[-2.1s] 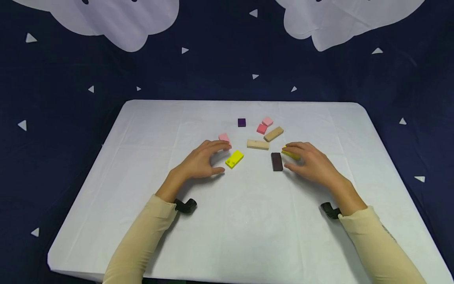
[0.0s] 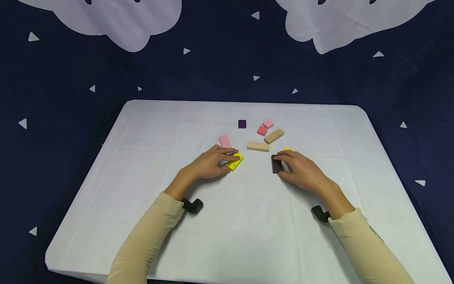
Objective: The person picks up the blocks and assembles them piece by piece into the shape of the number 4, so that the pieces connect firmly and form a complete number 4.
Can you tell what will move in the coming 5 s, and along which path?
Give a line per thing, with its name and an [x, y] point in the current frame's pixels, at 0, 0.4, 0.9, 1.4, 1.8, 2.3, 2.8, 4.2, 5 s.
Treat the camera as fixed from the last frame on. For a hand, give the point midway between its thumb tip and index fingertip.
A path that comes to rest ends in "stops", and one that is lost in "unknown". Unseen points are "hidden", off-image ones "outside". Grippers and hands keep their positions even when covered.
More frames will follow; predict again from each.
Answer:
dark brown rectangular block: [277, 163] [274, 166] [267, 171] [260, 177] [258, 180] [256, 184] [255, 187] stops
right hand: [278, 166] [275, 169] [268, 174] [261, 179] [259, 184] [257, 188] [256, 191] [261, 182] [267, 165]

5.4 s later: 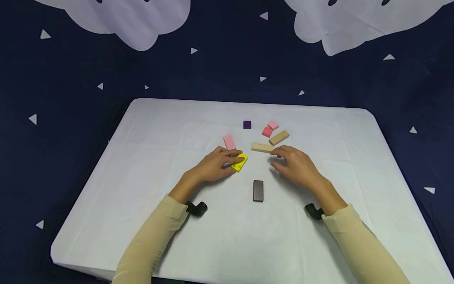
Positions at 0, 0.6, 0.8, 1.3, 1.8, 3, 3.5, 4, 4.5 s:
right hand: [272, 160] [272, 146] [273, 145] [272, 139] [271, 135] stops

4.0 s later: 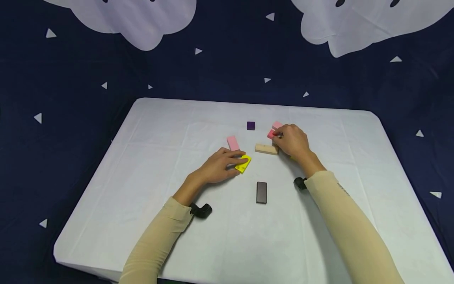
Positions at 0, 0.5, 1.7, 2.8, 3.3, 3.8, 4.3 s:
yellow patterned block: [243, 164] [243, 164] [255, 167] [260, 168] [260, 169] [262, 172] [263, 173]
left hand: [244, 167] [244, 167] [257, 170] [263, 172] [263, 179] stops

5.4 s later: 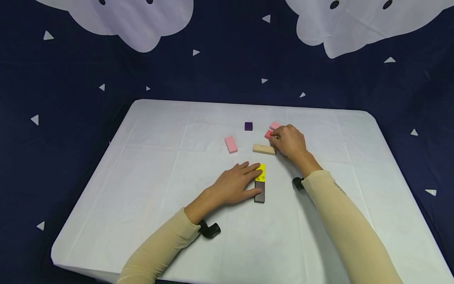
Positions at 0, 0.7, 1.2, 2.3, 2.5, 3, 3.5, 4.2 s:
coral red square block: [270, 135] [269, 135] [267, 137] [262, 148] [262, 153] [261, 157] stops
right hand: [272, 136] [271, 135] [269, 138] [265, 150] [266, 154] [264, 160] stops

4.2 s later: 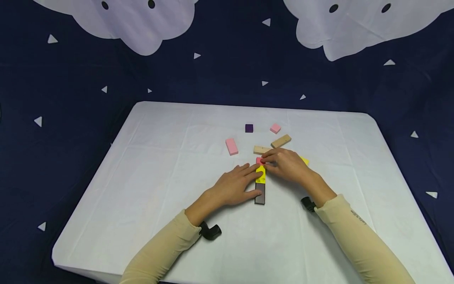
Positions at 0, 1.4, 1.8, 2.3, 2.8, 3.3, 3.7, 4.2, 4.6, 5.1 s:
plain yellow rectangular block: [304, 161] [304, 161] [298, 159] [297, 159] [289, 161] [282, 162] [276, 164] stops
right hand: [264, 164] [289, 156] [297, 158] [297, 160] [288, 162] [280, 164] [274, 164] stops

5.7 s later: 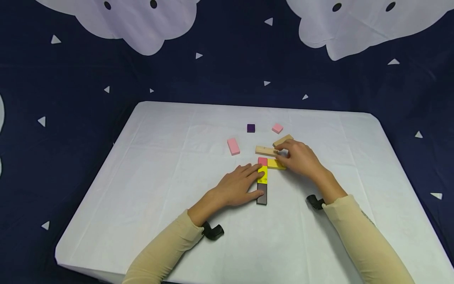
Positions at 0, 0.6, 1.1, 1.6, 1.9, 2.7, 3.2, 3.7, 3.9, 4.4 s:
pale long wooden block: [267, 151] [267, 151] [266, 151] [264, 151] [261, 150] [255, 150] stops
right hand: [276, 153] [276, 149] [275, 152] [272, 153] [269, 152] [263, 151] [277, 142] [287, 140] stops

